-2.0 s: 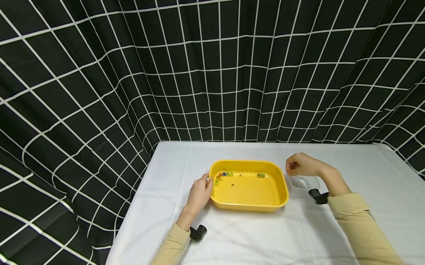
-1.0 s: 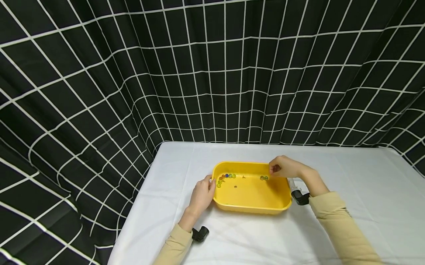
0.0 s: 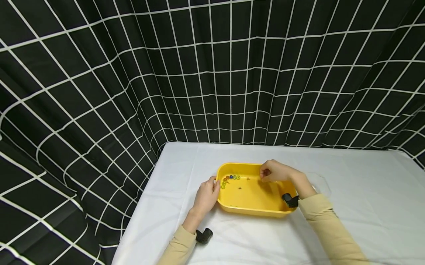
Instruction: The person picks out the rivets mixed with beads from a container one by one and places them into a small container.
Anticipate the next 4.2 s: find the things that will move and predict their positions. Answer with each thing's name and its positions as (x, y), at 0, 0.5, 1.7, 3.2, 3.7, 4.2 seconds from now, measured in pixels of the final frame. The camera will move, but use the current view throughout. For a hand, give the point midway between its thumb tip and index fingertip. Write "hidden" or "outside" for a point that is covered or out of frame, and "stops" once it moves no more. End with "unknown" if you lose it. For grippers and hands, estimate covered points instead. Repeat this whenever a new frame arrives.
right hand: (267, 180) (261, 181) (249, 187) (245, 191) stops

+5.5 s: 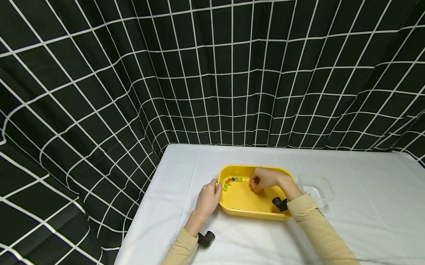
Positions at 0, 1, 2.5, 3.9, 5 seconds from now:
small metal rivet: (253, 191) (266, 189) (280, 183) (295, 182) (305, 183)
right hand: (260, 190) (274, 187) (286, 183) (303, 182) (312, 184)

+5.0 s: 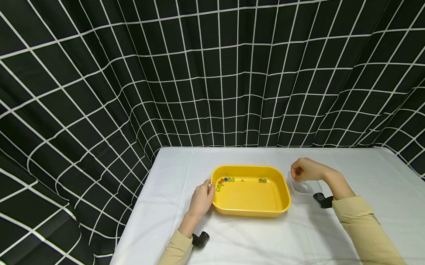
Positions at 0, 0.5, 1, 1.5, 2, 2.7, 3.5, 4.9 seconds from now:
right hand: (300, 180) (301, 181) (300, 182) (297, 177) (288, 176) (273, 178) (259, 181) (248, 182)

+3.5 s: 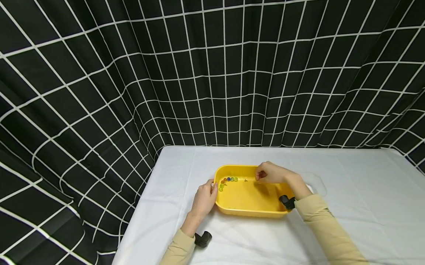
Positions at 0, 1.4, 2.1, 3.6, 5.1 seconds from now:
right hand: (262, 182) (251, 182) (250, 183) (253, 189) (261, 185)

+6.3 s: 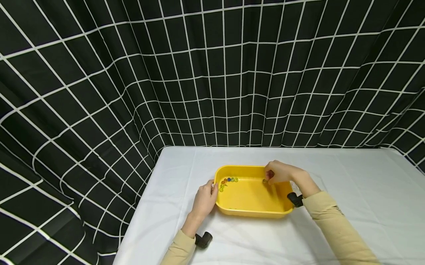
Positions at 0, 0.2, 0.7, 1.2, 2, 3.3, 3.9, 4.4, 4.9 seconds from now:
small metal rivet: hidden hidden hidden hidden (288, 179) (297, 181) (299, 182) (300, 184) hidden
right hand: (273, 182) (275, 181) (280, 180) (284, 178) (295, 178) (303, 181) (304, 182) stops

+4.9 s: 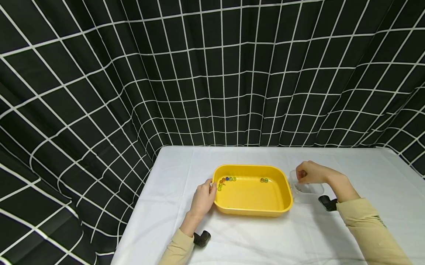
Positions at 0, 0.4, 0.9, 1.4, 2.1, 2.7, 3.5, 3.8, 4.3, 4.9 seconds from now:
right hand: (304, 182) (300, 177) (293, 174) (283, 174) (269, 176) (258, 179) (246, 181) (243, 183) (237, 183) (231, 184)

